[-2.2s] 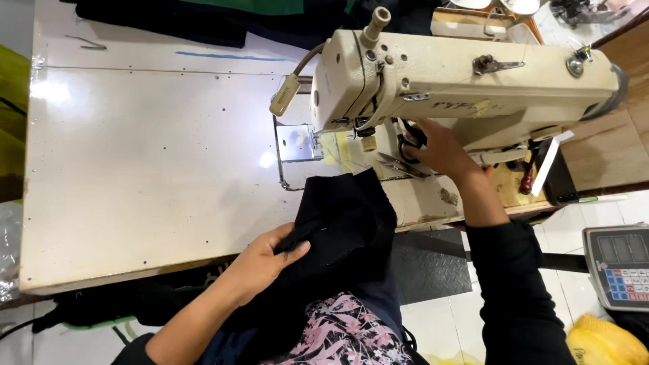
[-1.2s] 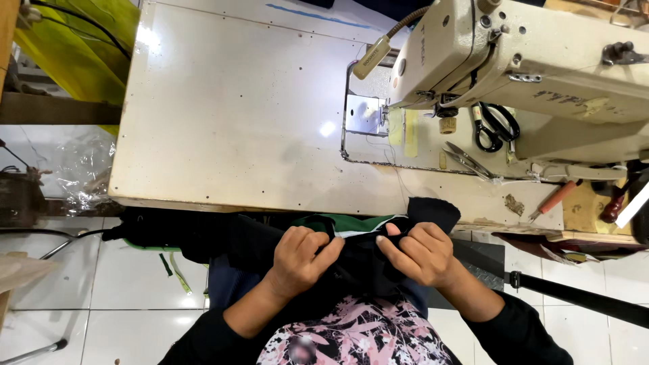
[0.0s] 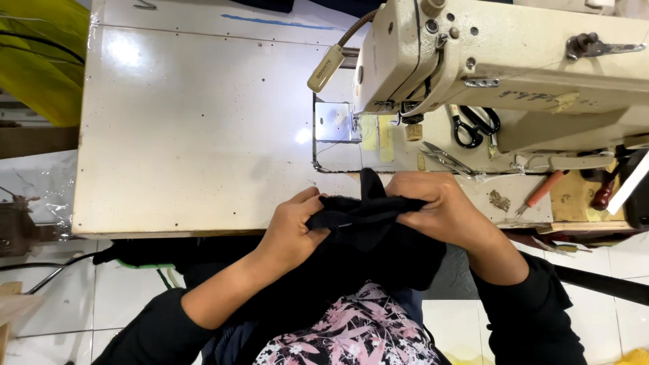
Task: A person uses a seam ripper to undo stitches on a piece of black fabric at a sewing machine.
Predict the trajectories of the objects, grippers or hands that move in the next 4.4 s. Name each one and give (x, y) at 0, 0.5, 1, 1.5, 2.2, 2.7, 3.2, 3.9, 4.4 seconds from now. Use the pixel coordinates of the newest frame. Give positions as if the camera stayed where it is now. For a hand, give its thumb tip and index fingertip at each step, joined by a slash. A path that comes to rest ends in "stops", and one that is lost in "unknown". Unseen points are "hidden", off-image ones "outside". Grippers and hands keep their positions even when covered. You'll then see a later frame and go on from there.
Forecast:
black fabric piece: (363, 235) (349, 206) (347, 214) (342, 219) (340, 222) stops
metal thread snips on a string: (447, 159) (436, 149) (368, 224) (355, 218) (347, 218) (346, 228) (348, 225) (344, 228) (340, 236)
left hand: (333, 227)/(334, 213) (316, 186)/(319, 194) (314, 197)/(319, 207) (314, 210)/(318, 217) (313, 209)/(317, 219) (316, 213)/(322, 224) (315, 208)/(321, 219) (313, 207)/(318, 214) (317, 211)/(318, 214)
right hand: (384, 213)/(380, 200) (440, 154)/(439, 142) (384, 225)/(365, 229) (362, 216)/(359, 231) (357, 223)/(354, 223) (353, 230)/(348, 231) (357, 227)/(351, 233) (349, 230)/(347, 236) (344, 237)/(341, 243)

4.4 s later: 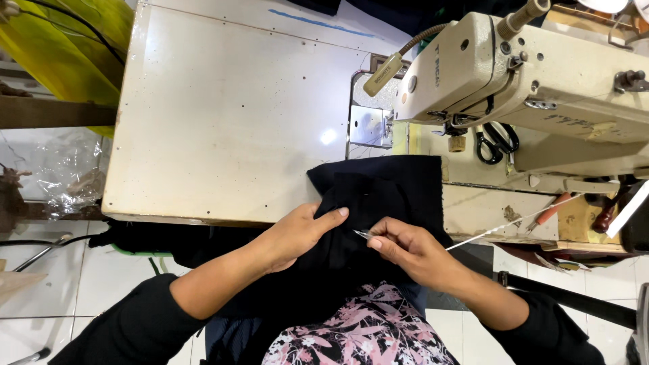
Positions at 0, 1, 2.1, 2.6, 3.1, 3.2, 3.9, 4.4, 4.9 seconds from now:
black fabric piece: (365, 228) (369, 226) (370, 228) (352, 204) (354, 191) stops
metal thread snips on a string: (370, 237) (377, 223) (377, 227) (364, 186) (370, 181) (369, 181) (368, 175) (368, 176) (373, 181)
left hand: (349, 212)/(342, 215) (351, 207)/(349, 206) (355, 194)/(356, 207) (340, 143)/(334, 158) (347, 144)/(342, 164) (345, 147)/(339, 167) (349, 144)/(345, 164) stops
right hand: (371, 239)/(366, 245) (383, 225)/(374, 236) (383, 225)/(376, 243) (364, 178)/(357, 194) (371, 177)/(364, 194) (372, 177)/(364, 194) (370, 171)/(363, 191) (370, 172)/(364, 191) (377, 175)/(369, 195)

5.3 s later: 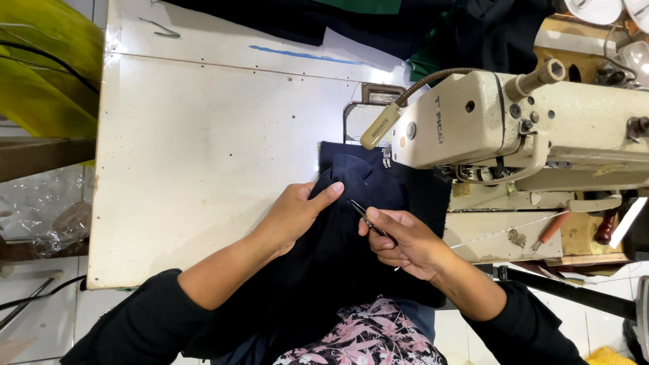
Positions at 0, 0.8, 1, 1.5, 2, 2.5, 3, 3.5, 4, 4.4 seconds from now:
left hand: (341, 183)/(340, 201) (338, 186)/(337, 204) (337, 187)/(338, 203) (339, 185)/(340, 203) (338, 184)/(339, 204) (346, 212)/(342, 205) (337, 198)/(338, 209) stops
right hand: (371, 210)/(362, 231) (370, 214)/(362, 233) (369, 213)/(362, 233) (367, 212)/(362, 231) (380, 224)/(376, 230) (370, 221)/(374, 226) (365, 222)/(375, 227) (368, 220)/(377, 227) (363, 224)/(372, 231) (360, 223)/(369, 230)

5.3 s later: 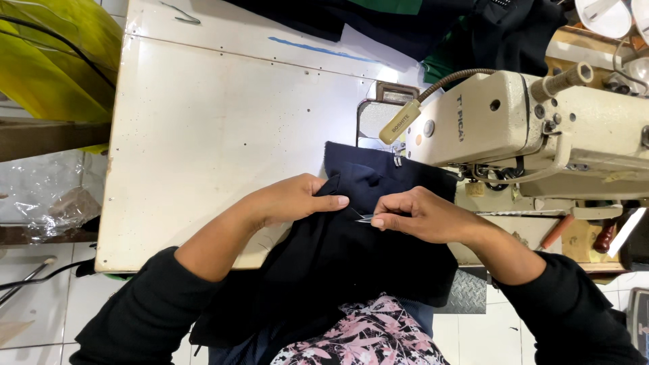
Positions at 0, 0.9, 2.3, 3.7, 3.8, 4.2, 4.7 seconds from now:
metal thread snips on a string: (377, 218) (389, 221) (387, 226) (389, 226) (387, 227) (380, 228) (380, 221)
left hand: (348, 202)/(348, 210) (352, 203)/(349, 215) (354, 217)/(361, 211) (356, 226)/(358, 215) (356, 223)/(356, 214) (355, 213)/(353, 210) (353, 209)/(351, 206)
right hand: (373, 217)/(383, 232) (389, 222)/(402, 232) (385, 232)/(388, 230) (388, 237)/(393, 229) (384, 237)/(389, 230) (377, 237)/(376, 233) (376, 228)/(379, 231)

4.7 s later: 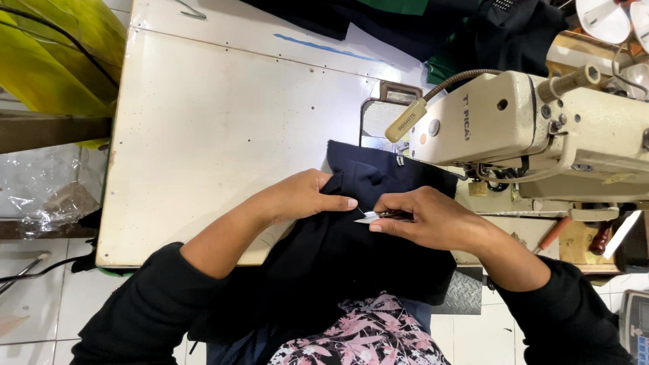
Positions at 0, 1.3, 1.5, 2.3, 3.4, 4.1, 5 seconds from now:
black fabric piece: (355, 235) (359, 234) (358, 235) (358, 234) (360, 235) (383, 277) (426, 293)
metal thread snips on a string: (380, 216) (385, 212) (383, 213) (391, 214) (447, 237) (439, 227) (542, 276)
left hand: (353, 204)/(351, 202) (357, 201)/(354, 195) (357, 201)/(355, 196) (358, 202)/(356, 199) (356, 202)/(358, 194) (341, 350)/(342, 331) outside/(365, 335)
right hand: (376, 222)/(378, 226) (381, 218)/(382, 221) (378, 218)/(381, 221) (387, 221)/(388, 223) (425, 244)/(437, 216) (428, 223)/(440, 219) (531, 253)/(546, 247)

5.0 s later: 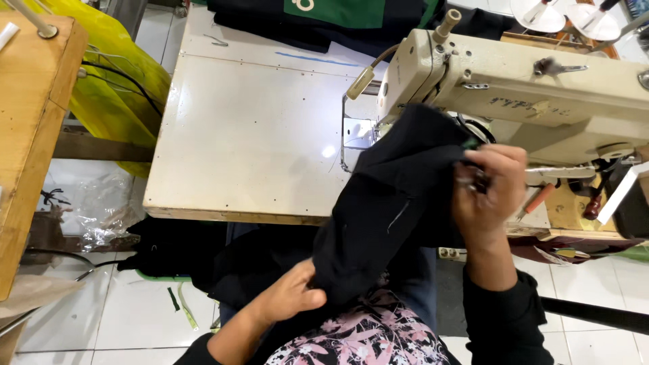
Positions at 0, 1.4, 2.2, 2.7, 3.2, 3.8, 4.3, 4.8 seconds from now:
black fabric piece: (385, 208) (320, 216) (323, 203) (363, 209) (356, 176) (356, 169) stops
metal thread snips on a string: (475, 180) (292, 184) (329, 231) (410, 181) (352, 209) (362, 181) (345, 180) (344, 181)
left hand: (320, 292)/(349, 268) (269, 171)/(251, 174) (274, 147)/(275, 153) (343, 182)/(339, 187) (315, 149)/(322, 158) (321, 150)/(319, 155) (319, 149)/(320, 150) (318, 149)/(319, 150)
right hand: (460, 161)/(473, 157) (299, 183)/(289, 169) (335, 230)/(320, 205) (424, 188)/(408, 169) (342, 209)/(342, 178) (368, 172)/(341, 179) (348, 172)/(337, 182) (349, 173)/(337, 182)

